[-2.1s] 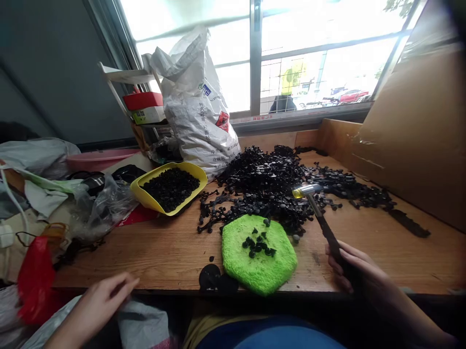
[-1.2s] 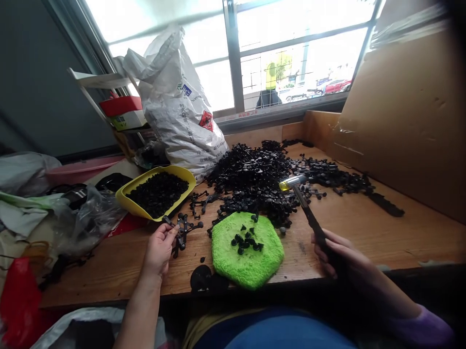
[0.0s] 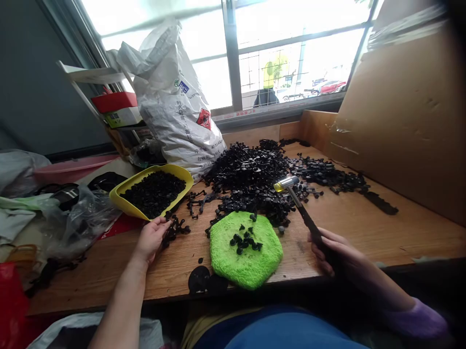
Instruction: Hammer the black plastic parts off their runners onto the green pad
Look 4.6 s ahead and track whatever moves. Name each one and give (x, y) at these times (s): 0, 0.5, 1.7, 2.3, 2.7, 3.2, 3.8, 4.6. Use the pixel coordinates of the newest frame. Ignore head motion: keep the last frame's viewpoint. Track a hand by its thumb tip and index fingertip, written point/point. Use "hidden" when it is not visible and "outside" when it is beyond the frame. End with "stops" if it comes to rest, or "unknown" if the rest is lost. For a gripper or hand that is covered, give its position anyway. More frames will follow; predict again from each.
small hammer with yellow tip and black handle: (308, 221) (309, 220) (311, 221) (269, 242) (270, 235) (286, 229) (282, 233) (278, 232)
black plastic runner with parts: (172, 228) (184, 226) (226, 240) (225, 241) (225, 243) (219, 240) (224, 239) (226, 239)
black plastic runner with parts: (177, 232) (187, 234) (174, 232) stops
left hand: (175, 222)/(171, 221) (185, 226)/(186, 221) (229, 230)/(220, 224) (228, 230)/(216, 227) (228, 230)/(216, 227) (225, 230)/(220, 224) (231, 233)/(230, 226) (232, 234)/(231, 227)
right hand: (318, 237)/(317, 245) (319, 236)/(312, 240) (320, 237)/(311, 241) (297, 251)/(298, 261) (295, 251)/(298, 260) (307, 247)/(299, 254) (302, 249)/(295, 256) (299, 250)/(297, 257)

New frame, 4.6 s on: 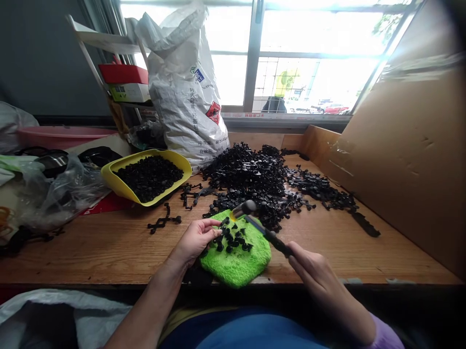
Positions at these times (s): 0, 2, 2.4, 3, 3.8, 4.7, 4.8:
small hammer with yellow tip and black handle: (271, 237) (300, 232) stops
black plastic runner with parts: (164, 220) (164, 220) (164, 220) (164, 220) (170, 214) (149, 242) (156, 232)
right hand: (289, 256)/(286, 263) (308, 247)/(304, 257) (308, 247)/(300, 252) (312, 248)/(305, 254) (311, 247)/(303, 253) (310, 248)/(305, 255) (311, 248)/(307, 257)

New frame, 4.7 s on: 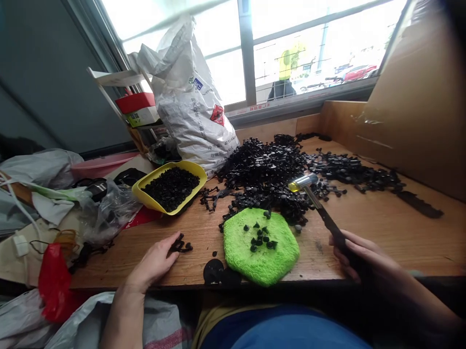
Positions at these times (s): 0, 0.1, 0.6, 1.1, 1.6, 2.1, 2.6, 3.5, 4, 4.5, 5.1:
small hammer with yellow tip and black handle: (325, 217) (327, 220) (331, 221) (331, 220) (330, 219) (320, 221) (290, 225) (279, 228) (308, 235) (302, 247) (302, 247)
black plastic runner with parts: (179, 246) (184, 237) (206, 239) (235, 224) (240, 224) (241, 225) (241, 223) (238, 224) (237, 245) (247, 250) (247, 250)
left hand: (176, 251)/(181, 232) (178, 243)/(183, 234) (206, 233)/(202, 227) (235, 220)/(232, 215) (241, 217)/(236, 212) (243, 217)/(235, 214) (241, 217)/(235, 214) (244, 217)/(235, 214) (235, 241)/(232, 235) (249, 241)/(241, 239) (247, 242)/(241, 240)
right hand: (343, 239)/(338, 248) (344, 240)/(340, 249) (346, 240)/(340, 249) (346, 240)/(339, 246) (347, 242)/(346, 256) (340, 240)/(327, 246) (312, 242)/(305, 248) (306, 239)/(304, 246) (337, 256)/(337, 270) (332, 268)/(325, 273) (331, 268)/(323, 270)

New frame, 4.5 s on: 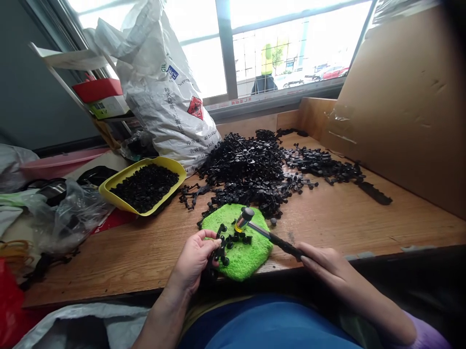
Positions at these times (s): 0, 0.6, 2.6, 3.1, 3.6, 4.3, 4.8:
small hammer with yellow tip and black handle: (275, 239) (275, 240) (295, 217) (294, 215) (295, 213) (297, 216) (286, 219)
black plastic runner with parts: hidden hidden hidden hidden (189, 220) (187, 228) (190, 233)
right hand: (300, 258)/(295, 262) (299, 257)/(293, 260) (309, 234)/(303, 243) (311, 233)/(302, 240) (315, 232)/(309, 245) (313, 235)/(303, 241) (309, 241)/(296, 238)

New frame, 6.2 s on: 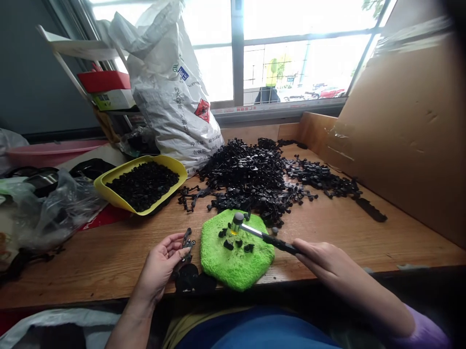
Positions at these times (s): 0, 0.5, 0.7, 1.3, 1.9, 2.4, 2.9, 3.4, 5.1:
small hammer with yellow tip and black handle: (268, 238) (269, 251) (266, 264) (275, 244) (269, 233) (253, 232) (276, 226) (275, 229) (282, 229)
black plastic runner with parts: (186, 246) (182, 247) (182, 244) (209, 234) (212, 233) (211, 232) (210, 231) (215, 238) (190, 244)
left hand: (191, 247)/(187, 235) (186, 246)/(182, 238) (186, 244)/(182, 238) (212, 230)/(209, 228) (215, 230)/(209, 230) (214, 231)/(207, 230) (211, 232)/(206, 229) (223, 231)/(213, 226) (191, 248)/(186, 236)
right hand: (294, 255)/(291, 259) (299, 266)/(293, 271) (301, 276)/(296, 283) (302, 262)/(295, 265) (292, 251)/(286, 256) (280, 244)/(279, 252) (296, 246)/(288, 254) (297, 248)/(285, 252) (303, 249)/(295, 254)

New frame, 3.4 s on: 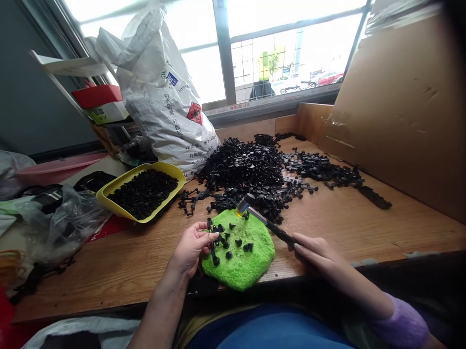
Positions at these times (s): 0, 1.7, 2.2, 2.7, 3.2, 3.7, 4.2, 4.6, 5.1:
small hammer with yellow tip and black handle: (273, 227) (279, 226) (285, 222) (282, 223) (263, 236) (260, 240) (261, 240) (268, 233) (270, 232)
black plastic runner with parts: (214, 240) (189, 248) hidden hidden hidden hidden hidden hidden hidden
black plastic runner with parts: hidden hidden hidden hidden hidden (183, 202) (170, 246) (167, 241) (193, 240)
left hand: (221, 233)/(212, 228) (190, 252)/(185, 241) unknown
right hand: (295, 244)/(284, 249) (300, 245)/(293, 251) (302, 238)/(299, 248) (298, 241)/(291, 247) (287, 252)/(281, 254) (287, 253)/(283, 258) (288, 254)/(283, 258) (291, 252)/(285, 253) (294, 250)/(283, 249)

